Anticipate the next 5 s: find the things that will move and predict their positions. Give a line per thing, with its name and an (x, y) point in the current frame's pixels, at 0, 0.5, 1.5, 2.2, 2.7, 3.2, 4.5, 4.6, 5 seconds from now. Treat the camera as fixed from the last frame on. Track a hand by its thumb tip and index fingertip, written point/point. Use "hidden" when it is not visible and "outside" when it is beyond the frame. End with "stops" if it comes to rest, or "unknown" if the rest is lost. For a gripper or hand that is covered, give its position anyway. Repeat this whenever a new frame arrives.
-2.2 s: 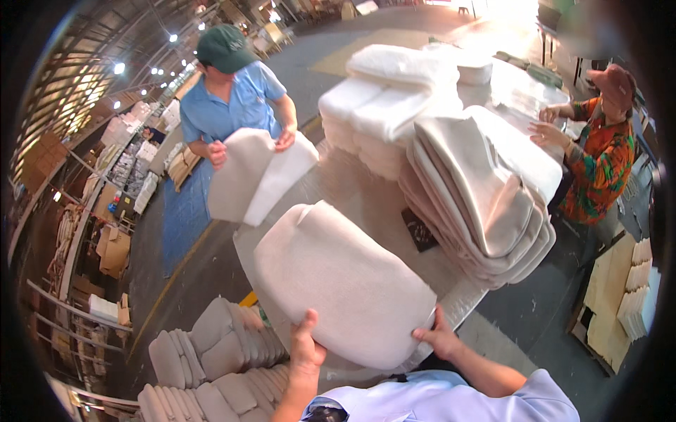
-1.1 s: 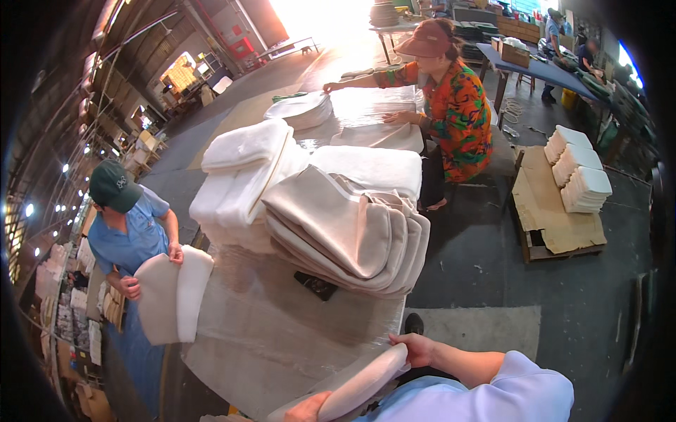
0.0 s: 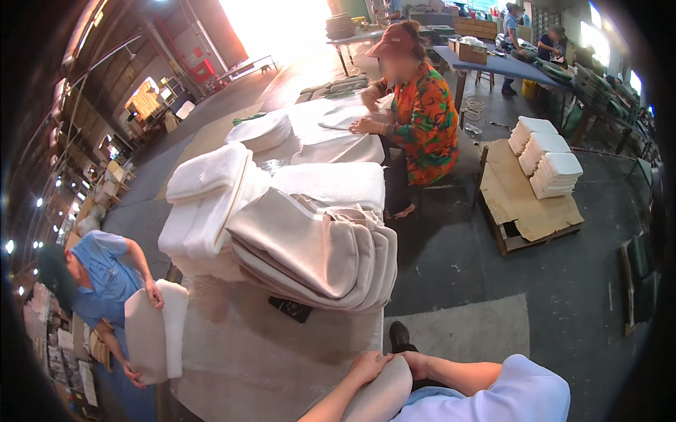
beige fabric-covered cushion panel: (377, 399) (386, 392) (398, 392) (403, 394) (353, 405) (355, 405) (363, 416) (364, 413) (349, 412)
left hand: (393, 356)/(382, 359) (389, 356)/(380, 355) (389, 356)/(381, 359) (388, 356)/(380, 357) (407, 372)/(405, 360) (404, 366)/(406, 358) (385, 370)/(377, 349) (366, 378)/(357, 358) outside
right hand: (385, 357)/(378, 365) (392, 357)/(383, 364) (391, 356)/(385, 361) (390, 360)/(386, 365) (400, 360)/(397, 365) (406, 354)/(405, 362) (385, 359)/(388, 365) (387, 358)/(389, 366) (379, 363)/(385, 363)

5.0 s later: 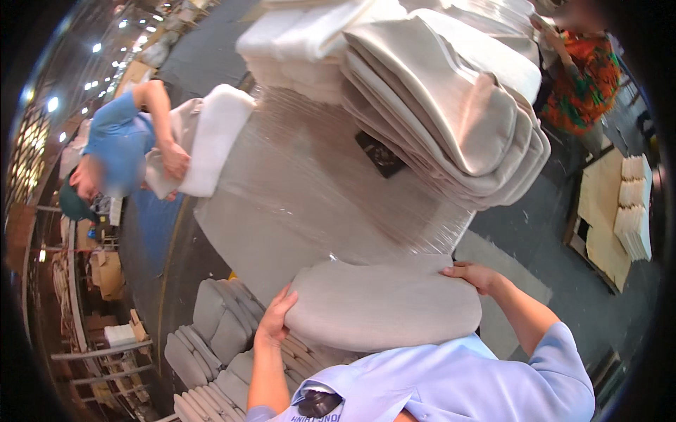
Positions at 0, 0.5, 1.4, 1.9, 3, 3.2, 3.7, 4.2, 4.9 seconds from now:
beige fabric-covered cushion panel: (382, 306) (340, 233) (355, 251) (357, 246) (325, 262) (332, 257) (341, 251) (346, 247) (362, 240)
left hand: (295, 293)/(300, 283) (235, 219)/(245, 206) (264, 182)/(294, 168) (272, 178)/(297, 169) (264, 158)/(273, 157) (270, 157)/(281, 156) (274, 164)/(280, 165) (280, 163)/(285, 163) (287, 156)/(312, 150)
right hand: (442, 268)/(441, 270) (424, 280)/(441, 247) (310, 198)/(299, 187) (285, 178)/(283, 177) (485, 249)/(474, 266) (483, 248)/(472, 263) (477, 233)/(470, 244) (455, 260)/(452, 263) (307, 168)/(295, 162)

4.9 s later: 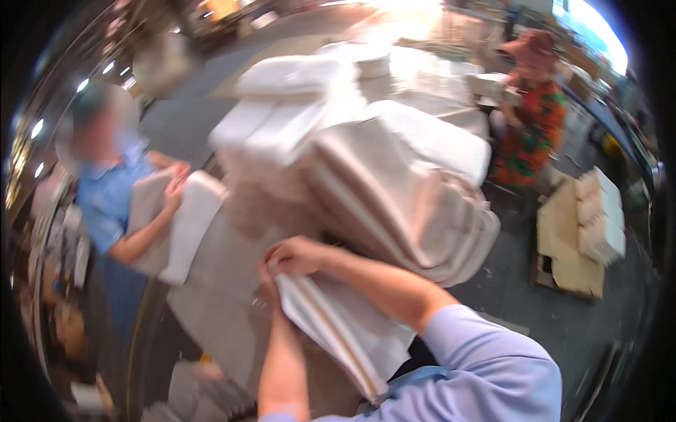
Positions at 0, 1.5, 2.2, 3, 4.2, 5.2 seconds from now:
beige fabric-covered cushion panel: (338, 327) (309, 337) (309, 339) (330, 321) (327, 324) (322, 322)
left hand: (262, 250)/(285, 244) (214, 293)/(232, 292) (347, 415)/(315, 393) (298, 253)/(294, 238) (288, 257)/(290, 259) (293, 264)/(285, 257)
right hand: (284, 266)/(272, 259) (304, 318)/(289, 288) (319, 211)/(303, 232) (311, 247)/(317, 250) (288, 246)/(285, 248) (286, 247)/(281, 249)

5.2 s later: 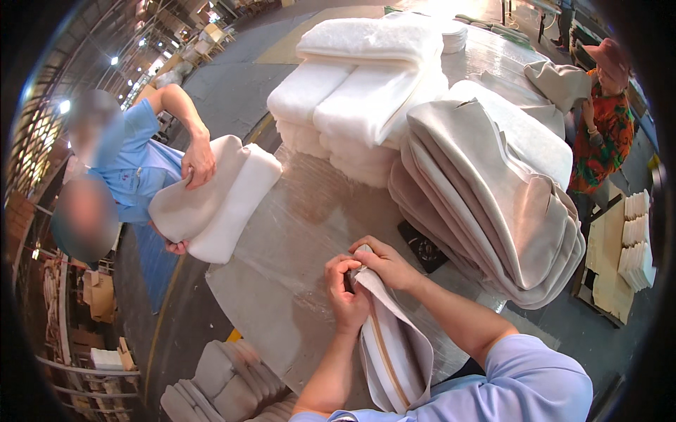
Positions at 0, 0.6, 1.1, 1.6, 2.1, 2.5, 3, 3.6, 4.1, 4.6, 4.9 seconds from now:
beige fabric-covered cushion panel: (393, 340) (390, 334) (385, 335) (385, 341) (384, 341) (379, 343) (387, 341) (385, 338) (380, 331) (377, 331) (373, 330)
left hand: (366, 273)/(358, 264) (354, 269)/(361, 275) (348, 279)/(356, 282) (345, 278)/(354, 280) (344, 278)/(352, 279) (341, 274)/(349, 277) (344, 279)/(351, 282) (343, 283)/(350, 283) (346, 281)/(353, 283) (347, 289)/(356, 292) (343, 293)/(352, 292)
right hand: (358, 252)/(350, 252) (361, 243)/(345, 252) (357, 237)/(347, 260) (343, 252)/(343, 260) (347, 239)/(342, 258) (343, 247)/(337, 250) (341, 260)/(342, 259) (346, 238)/(344, 260) (355, 239)/(343, 257) (352, 259)/(349, 261) (341, 269)/(343, 261)

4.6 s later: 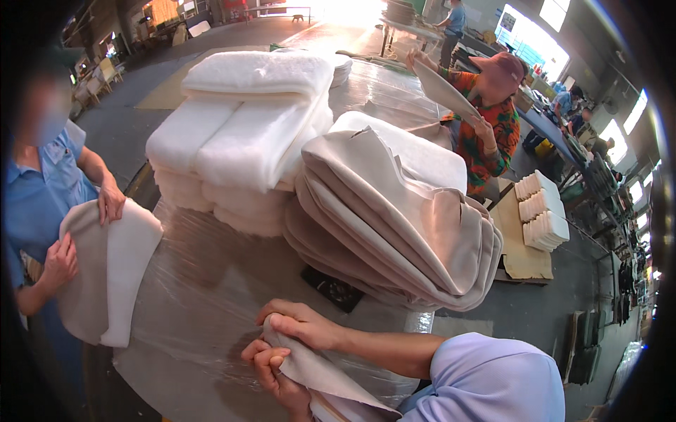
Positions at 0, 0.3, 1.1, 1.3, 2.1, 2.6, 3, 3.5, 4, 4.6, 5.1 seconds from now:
beige fabric-covered cushion panel: (327, 388) (325, 390) (327, 384) (344, 376) (354, 409) (371, 397) (337, 420) outside (374, 409) (377, 399) (373, 408)
left hand: (276, 357)/(285, 356) (274, 363)/(281, 358) (279, 383)/(275, 372) (321, 410)/(325, 400) outside outside outside/(281, 406) outside outside (338, 417)/(327, 421) (326, 415)/outside
right hand: (270, 322)/(264, 324) (262, 337)/(258, 326) (278, 289)/(269, 306) (304, 256)/(298, 286) (340, 317)/(331, 337) (363, 309)/(344, 327) (371, 348)/(363, 318) (349, 385)/(349, 369) (360, 389)/(356, 381) (365, 378)/(360, 371) (350, 377)/(358, 370)

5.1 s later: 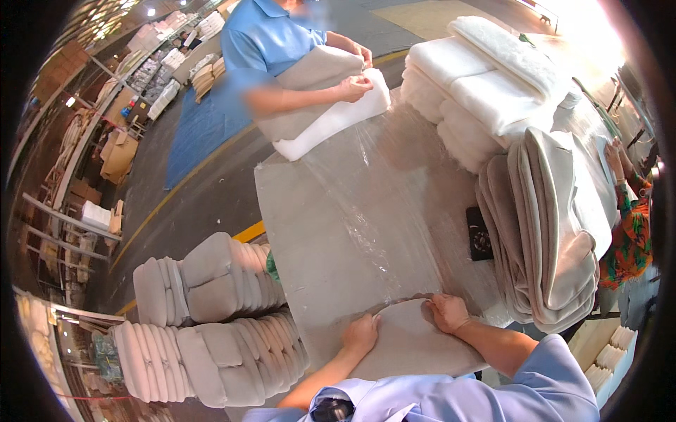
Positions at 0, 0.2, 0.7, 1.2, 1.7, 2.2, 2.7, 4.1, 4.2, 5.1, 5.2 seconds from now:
beige fabric-covered cushion panel: (410, 343) (409, 342) (414, 348) (411, 345) (416, 345) (425, 353) (421, 355) (418, 355) (416, 353) (420, 344) (403, 341)
left hand: (380, 317)/(370, 325) (378, 315)/(368, 322) (379, 318)/(370, 325) (377, 314)/(366, 321) (381, 326)/(369, 316) (410, 317)/(396, 319) (409, 311)/(398, 315) (409, 310)/(399, 314) (409, 310)/(398, 313) (363, 319)/(359, 313) (343, 332)/(339, 323)
right hand: (427, 305)/(434, 306) (426, 303)/(432, 304) (427, 308)/(434, 308) (422, 305)/(428, 303) (431, 309)/(433, 305) (433, 307)/(435, 303) (423, 314)/(429, 309) (419, 314)/(424, 309) (419, 314)/(420, 306) (441, 311)/(440, 296) (443, 337)/(438, 310)

